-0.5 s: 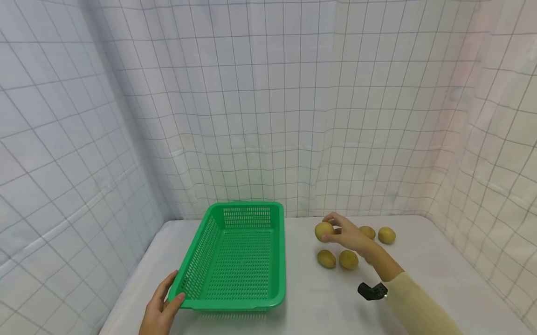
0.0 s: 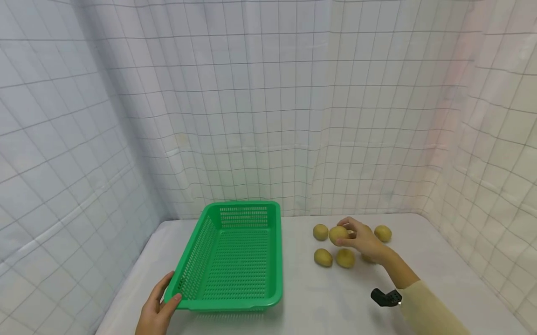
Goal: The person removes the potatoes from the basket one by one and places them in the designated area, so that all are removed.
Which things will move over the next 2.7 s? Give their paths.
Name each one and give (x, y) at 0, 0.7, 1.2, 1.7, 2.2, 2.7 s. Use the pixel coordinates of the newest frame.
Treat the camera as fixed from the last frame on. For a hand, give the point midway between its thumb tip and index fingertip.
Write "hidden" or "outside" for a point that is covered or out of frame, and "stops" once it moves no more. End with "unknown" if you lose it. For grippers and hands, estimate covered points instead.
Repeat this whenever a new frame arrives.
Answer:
yellow potato: (338, 235) (363, 235) (381, 242) (392, 252) (395, 252) (396, 252)
right hand: (327, 233) (351, 233) (371, 239) (382, 249) stops

